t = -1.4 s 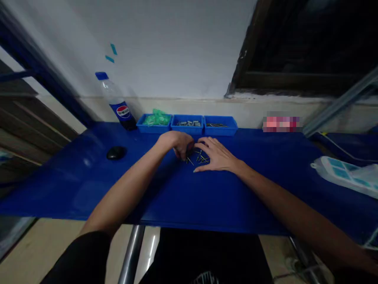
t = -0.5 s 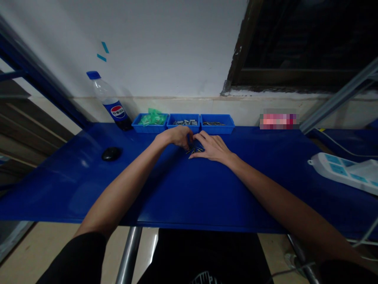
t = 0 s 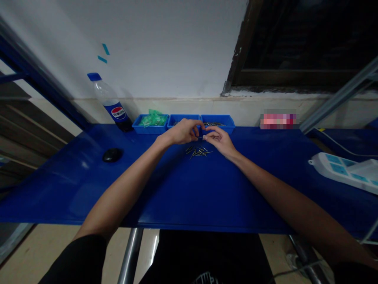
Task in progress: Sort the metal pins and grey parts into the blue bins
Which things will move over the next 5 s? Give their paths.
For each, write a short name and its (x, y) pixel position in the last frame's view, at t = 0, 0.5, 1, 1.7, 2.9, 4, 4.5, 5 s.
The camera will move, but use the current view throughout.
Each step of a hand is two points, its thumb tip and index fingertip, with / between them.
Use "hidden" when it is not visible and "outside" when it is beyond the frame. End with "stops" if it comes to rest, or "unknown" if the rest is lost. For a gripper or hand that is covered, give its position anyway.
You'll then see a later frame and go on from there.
left hand: (197, 139)/(204, 131) (202, 141)/(201, 133) (190, 148)/(195, 146) (195, 141)/(199, 137) (194, 146)/(196, 143) (184, 146)/(190, 147) (180, 148)/(187, 146) (186, 144)/(192, 141)
right hand: (203, 137)/(204, 131) (206, 137)/(206, 134) (210, 134)/(208, 126) (210, 134)/(207, 129) (209, 133)/(207, 124) (211, 133)/(209, 127) (212, 133)/(209, 127) (209, 135)/(206, 130)

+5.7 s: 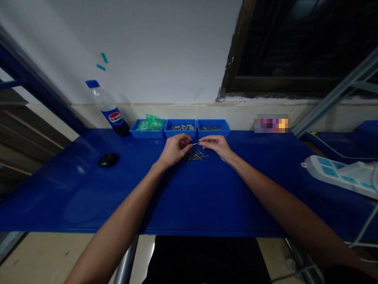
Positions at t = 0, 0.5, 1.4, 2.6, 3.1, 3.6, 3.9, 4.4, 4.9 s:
thin metal pin: hidden hidden hidden (191, 154) (195, 148) (196, 145) (196, 143) hidden hidden
thin metal pin: hidden hidden hidden hidden hidden hidden hidden (192, 152) (195, 142)
left hand: (192, 146)/(192, 142) (186, 155)/(189, 155) (193, 148)/(193, 142) (187, 156)/(192, 154) (194, 145)/(194, 144) (196, 145)/(192, 145) (194, 144)/(192, 146) (186, 153)/(190, 153) (192, 145)/(194, 144)
right hand: (200, 144)/(199, 141) (204, 139)/(202, 129) (198, 148)/(196, 143) (206, 138)/(205, 130) (201, 142)/(200, 136) (200, 147)/(198, 143) (201, 143)/(201, 140) (205, 139)/(204, 128) (201, 143)/(198, 137)

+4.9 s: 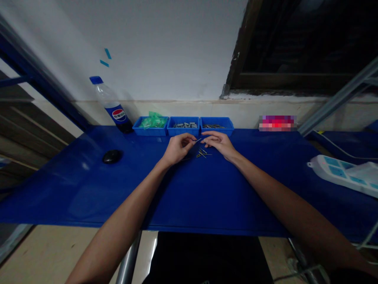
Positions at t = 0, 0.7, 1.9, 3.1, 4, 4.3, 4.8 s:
thin metal pin: (198, 140) (206, 127) hidden hidden hidden hidden hidden
thin metal pin: hidden hidden (197, 152) (200, 143) hidden hidden hidden
left hand: (195, 143)/(197, 141) (195, 153)/(194, 147) (193, 153)/(195, 155) (198, 142)/(198, 143) (200, 154)/(205, 153) (196, 150)/(201, 150) (196, 148)/(200, 146)
right hand: (204, 141)/(201, 134) (210, 134)/(210, 128) (210, 135)/(210, 128) (203, 145)/(202, 142) (210, 135)/(210, 123) (210, 136)/(209, 125) (210, 136)/(209, 127)

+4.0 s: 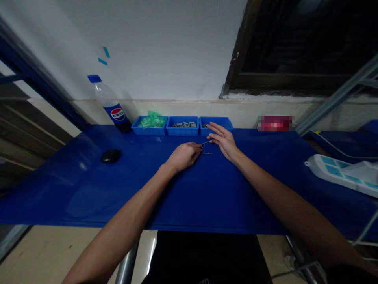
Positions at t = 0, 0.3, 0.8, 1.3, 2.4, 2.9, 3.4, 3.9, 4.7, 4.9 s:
thin metal pin: hidden hidden hidden hidden hidden hidden hidden (200, 142) (202, 134) hidden
left hand: (200, 153)/(204, 153) (195, 149)/(200, 149) (196, 148)/(200, 146) (199, 143)/(197, 139) (196, 144)/(198, 140) (195, 150)/(200, 151) (196, 145)/(200, 144) (200, 142)/(197, 141) (196, 143)/(197, 141) (197, 148)/(199, 147)
right hand: (210, 135)/(209, 123) (209, 136)/(209, 124) (209, 136)/(208, 127) (202, 144)/(201, 140) (205, 139)/(204, 136) (212, 135)/(209, 123) (212, 136)/(208, 125) (203, 141)/(201, 137) (209, 136)/(207, 132) (211, 134)/(211, 123)

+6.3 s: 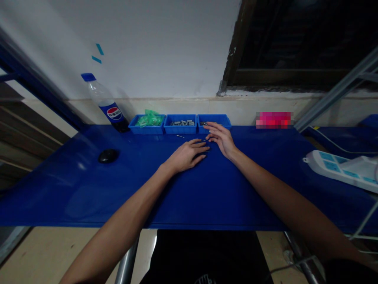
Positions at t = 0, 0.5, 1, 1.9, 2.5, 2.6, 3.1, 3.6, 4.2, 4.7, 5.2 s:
thin metal pin: (206, 151) (200, 148) (197, 139) hidden hidden hidden hidden hidden hidden hidden hidden
thin metal pin: (203, 140) (203, 140) (203, 140) (199, 143) (197, 145) (197, 144) (199, 139) (198, 141) hidden hidden hidden
left hand: (205, 156)/(211, 150) (197, 149)/(202, 149) (192, 140)/(195, 135) (207, 149)/(208, 143) (192, 145)/(196, 145) (192, 144)/(198, 143) (197, 139)/(196, 133) (197, 141)/(196, 139) (187, 156)/(187, 154) (185, 152)/(190, 151) (186, 147)/(195, 140)
right hand: (210, 132)/(207, 124) (210, 132)/(206, 124) (210, 132)/(207, 125) (213, 129)/(211, 122) (214, 129)/(212, 124) (214, 129)/(211, 124) (204, 136)/(201, 136) (201, 142)/(200, 139) (209, 135)/(208, 121) (209, 135)/(208, 123) (209, 134)/(208, 124)

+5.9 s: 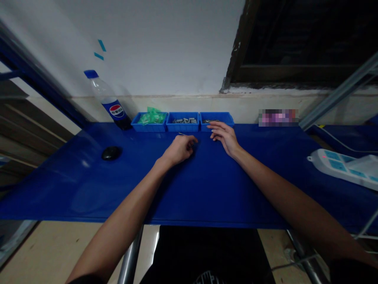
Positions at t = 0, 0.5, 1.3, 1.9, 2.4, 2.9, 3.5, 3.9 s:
thin metal pin: (193, 145) (198, 140) (200, 139) hidden hidden hidden hidden hidden
left hand: (189, 150)/(198, 143) (197, 138)/(197, 136) (201, 139)/(198, 141) (189, 149)/(197, 147) (193, 140)/(201, 136) (199, 139)/(198, 136) (202, 141)/(201, 136) (197, 140)/(197, 139)
right hand: (212, 131)/(210, 124) (208, 134)/(206, 128) (203, 142)/(202, 139) (210, 130)/(210, 122) (211, 131)/(210, 124) (202, 141)/(201, 138) (204, 139)/(204, 136) (211, 130)/(211, 119)

